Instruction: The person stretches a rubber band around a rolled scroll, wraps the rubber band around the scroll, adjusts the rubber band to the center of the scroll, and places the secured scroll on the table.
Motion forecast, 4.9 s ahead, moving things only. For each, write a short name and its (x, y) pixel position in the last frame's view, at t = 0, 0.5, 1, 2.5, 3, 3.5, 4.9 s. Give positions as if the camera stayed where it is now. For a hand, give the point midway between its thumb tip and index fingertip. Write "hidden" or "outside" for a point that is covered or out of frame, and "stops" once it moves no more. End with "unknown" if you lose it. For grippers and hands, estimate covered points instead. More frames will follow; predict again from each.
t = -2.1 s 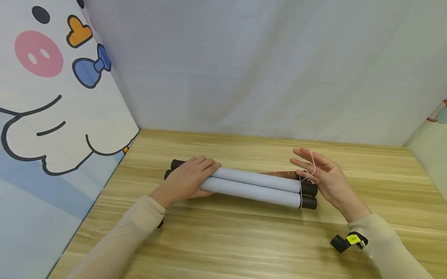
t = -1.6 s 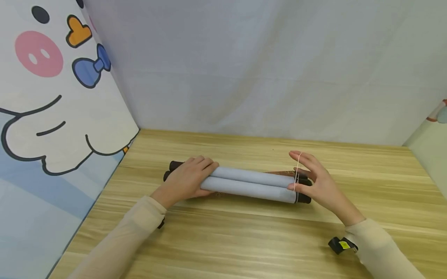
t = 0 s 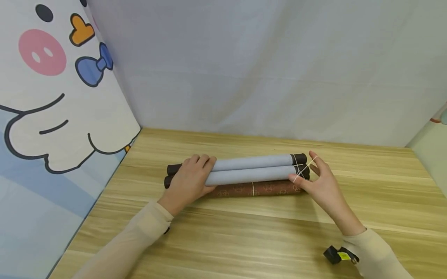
pale blue rolled scroll: (237, 170) (239, 174) (240, 179) (238, 186) (239, 189) (240, 186) (237, 184)
white rubber band: (302, 168) (307, 171) (308, 183) (303, 196) (302, 201) (306, 192) (291, 199)
right hand: (293, 160) (295, 161) (293, 167) (294, 191) (293, 183) (296, 175) (277, 189)

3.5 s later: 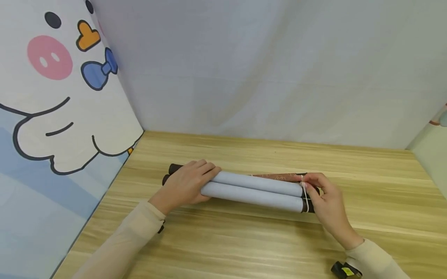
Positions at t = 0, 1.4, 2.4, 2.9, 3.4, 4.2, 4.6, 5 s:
white rubber band: (306, 195) (292, 202) (291, 196) (290, 195) (289, 191) (288, 193) (289, 196) (288, 191)
right hand: (296, 178) (277, 192) (281, 195) (285, 194) (285, 194) (278, 193) (273, 195) (280, 189)

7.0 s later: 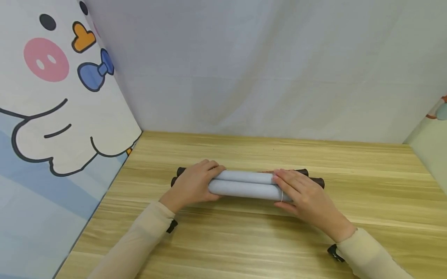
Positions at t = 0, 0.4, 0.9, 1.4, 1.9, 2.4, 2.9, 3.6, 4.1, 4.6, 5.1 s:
pale blue rolled scroll: (248, 185) (247, 183) (249, 186) (248, 186) (251, 187) (249, 185) (252, 186) (255, 185) (254, 183) (253, 183) (241, 169)
white rubber band: (282, 191) (281, 185) (279, 192) (276, 189) (275, 193) (273, 187) (270, 191) (267, 190) (264, 186) (258, 184) (246, 169)
left hand: (221, 180) (220, 179) (221, 182) (221, 181) (224, 182) (222, 181) (225, 182) (228, 181) (226, 180) (227, 179) (218, 170)
right hand: (268, 187) (275, 185) (265, 188) (270, 187) (261, 189) (267, 185) (256, 188) (252, 186) (256, 183) (256, 184) (282, 167)

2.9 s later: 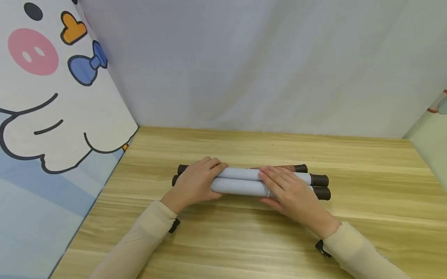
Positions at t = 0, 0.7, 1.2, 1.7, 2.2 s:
pale blue rolled scroll: (251, 181) (254, 181) (253, 179) (252, 178) (240, 164)
white rubber band: (269, 187) (266, 186) (263, 181) (257, 179) (244, 164)
left hand: (223, 178) (226, 177) (225, 176) (225, 175) (216, 165)
right hand: (255, 184) (251, 182) (255, 179) (255, 180) (281, 162)

